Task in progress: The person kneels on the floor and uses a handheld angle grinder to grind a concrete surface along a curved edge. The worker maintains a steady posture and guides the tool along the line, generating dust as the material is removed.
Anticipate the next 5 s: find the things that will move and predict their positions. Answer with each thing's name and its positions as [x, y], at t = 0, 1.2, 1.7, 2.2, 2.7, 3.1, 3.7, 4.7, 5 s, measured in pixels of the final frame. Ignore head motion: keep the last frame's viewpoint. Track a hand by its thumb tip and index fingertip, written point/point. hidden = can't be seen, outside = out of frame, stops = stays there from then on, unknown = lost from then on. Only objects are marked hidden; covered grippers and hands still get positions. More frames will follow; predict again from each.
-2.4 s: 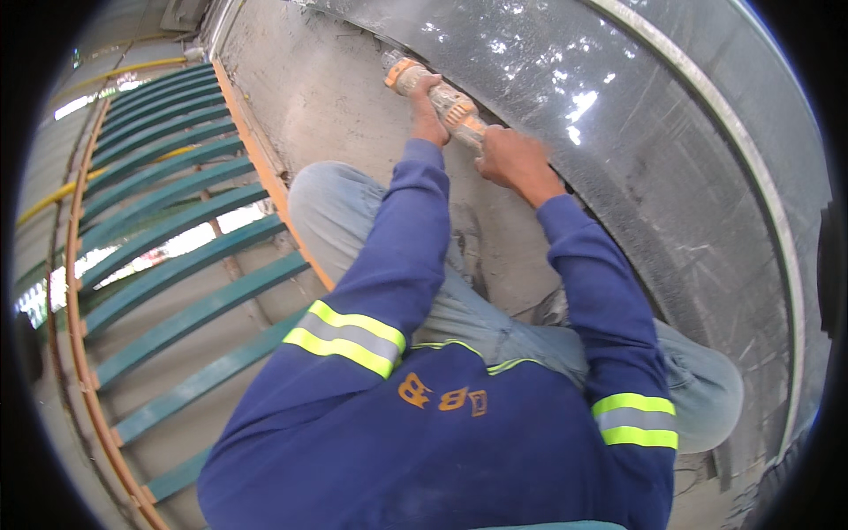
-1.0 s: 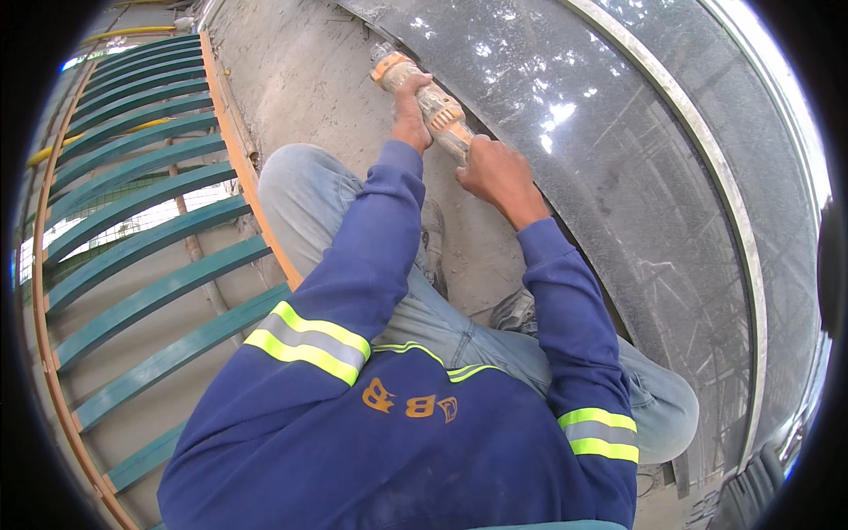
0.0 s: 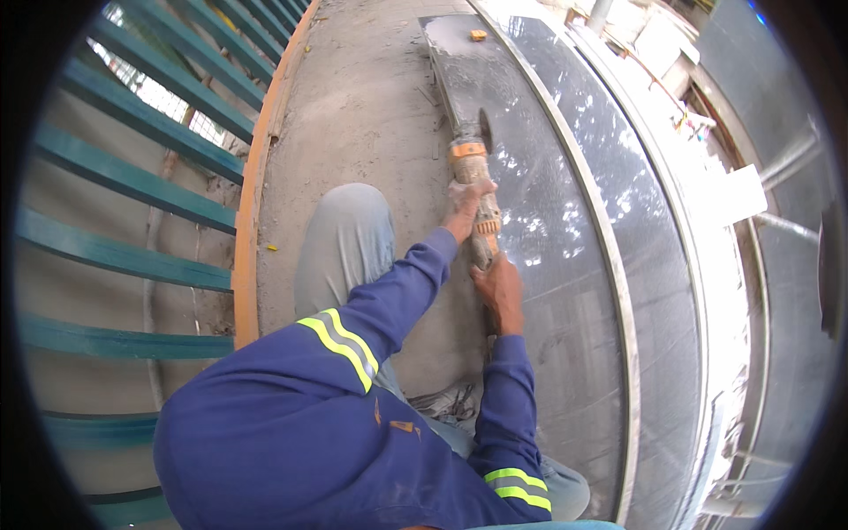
orange and gray angle grinder: [476, 192] [527, 215] [456, 233] [444, 246] [460, 255] [457, 248] [458, 219] [458, 205] [461, 209]
left hand: [490, 187]/[485, 187] [544, 220]/[536, 212] [468, 219]/[461, 211] [450, 221]/[440, 213] [475, 229]/[460, 219] [475, 243]/[465, 233] [468, 212]/[464, 209] [469, 199]/[465, 199] [471, 201]/[467, 202]
right hand: [474, 270]/[494, 264] [506, 293]/[536, 281] [463, 312]/[475, 299] [443, 324]/[458, 307] [440, 336]/[457, 312] [463, 326]/[477, 313] [461, 291]/[487, 258] [456, 271]/[483, 241] [455, 275]/[485, 244]

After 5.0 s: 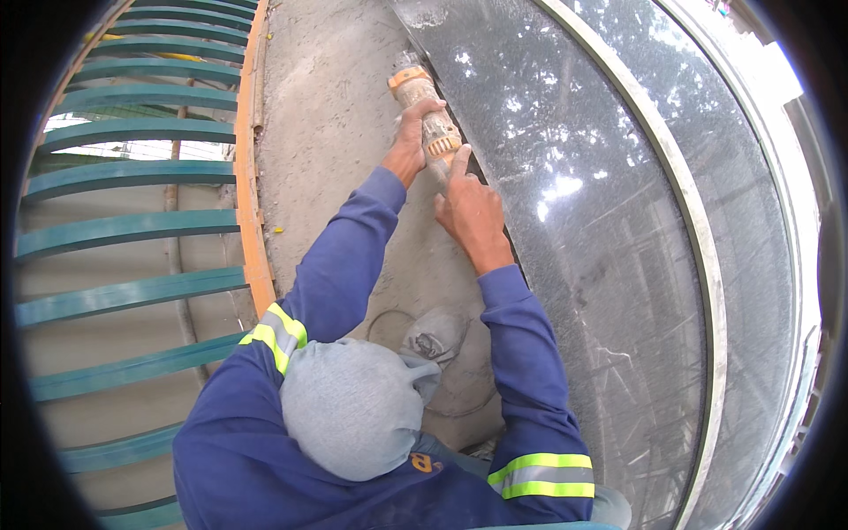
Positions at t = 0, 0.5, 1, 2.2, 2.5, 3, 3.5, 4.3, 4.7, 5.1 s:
orange and gray angle grinder: [428, 117] [433, 125] [431, 123] [434, 135] [432, 125] [435, 136] [436, 139] [433, 127] [434, 132] [437, 141]
left hand: [440, 104]/[440, 108] [445, 111]/[444, 113] [444, 105]/[444, 109] [446, 116]/[446, 120] [445, 106]/[445, 110] [450, 119]/[447, 122] [447, 121]/[447, 127] [441, 110]/[442, 113] [441, 115]/[442, 119] [446, 124]/[447, 126]
right hand: [446, 199]/[474, 151] [446, 210]/[478, 162] [450, 200]/[477, 152] [452, 224]/[483, 172] [450, 206]/[479, 157] [456, 224]/[485, 172] [457, 231]/[484, 179] [456, 212]/[475, 164] [455, 220]/[477, 171] [463, 235]/[484, 182]

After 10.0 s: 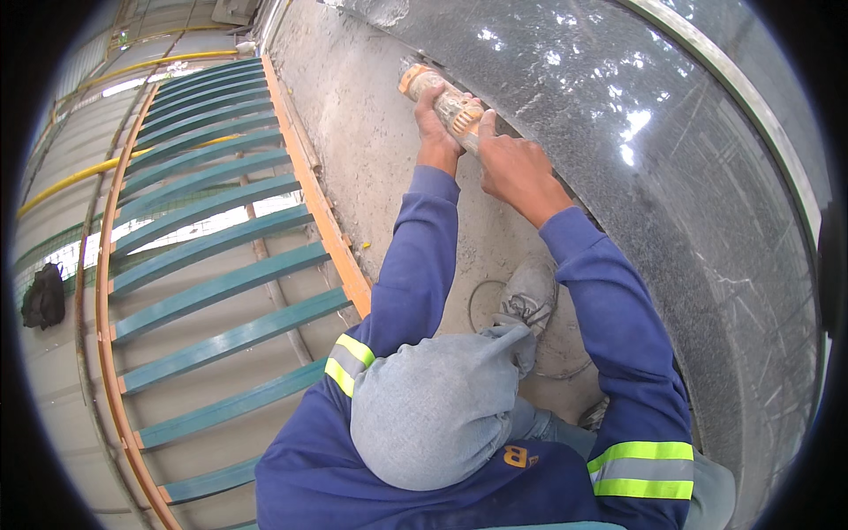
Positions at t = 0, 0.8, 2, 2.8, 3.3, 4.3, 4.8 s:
orange and gray angle grinder: [445, 102] [449, 103] [448, 103] [450, 109] [457, 113] stops
right hand: [499, 165]/[498, 114] [503, 167]/[502, 116] [506, 171]/[505, 119] [507, 177]/[505, 122] [519, 189]/[518, 129] [517, 189]/[517, 131] [510, 186]/[514, 128]

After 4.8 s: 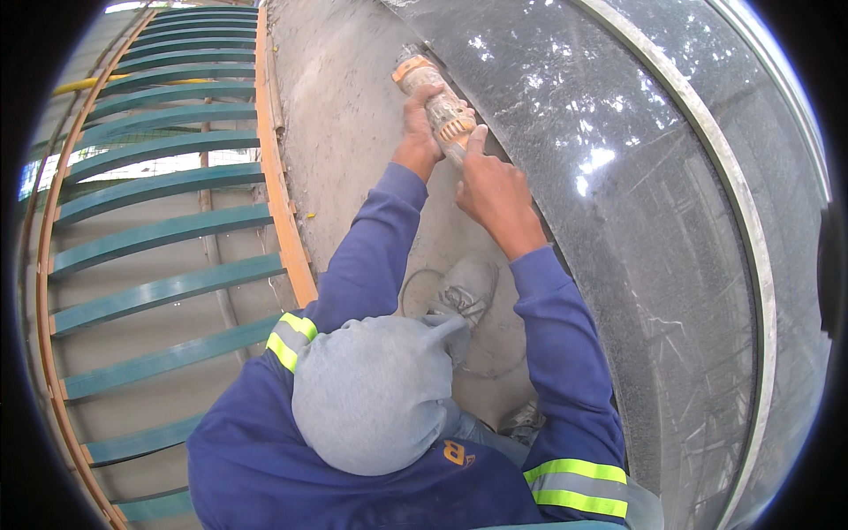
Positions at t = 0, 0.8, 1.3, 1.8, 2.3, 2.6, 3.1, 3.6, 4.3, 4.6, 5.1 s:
right hand: [471, 183]/[488, 131] [470, 180]/[486, 129] [476, 192]/[493, 137] [478, 186]/[492, 135] [481, 194]/[494, 139] [482, 197]/[497, 140] [479, 197]/[495, 138] [477, 190]/[498, 135] [477, 191]/[499, 137] [479, 196]/[501, 139] [486, 196]/[501, 142]

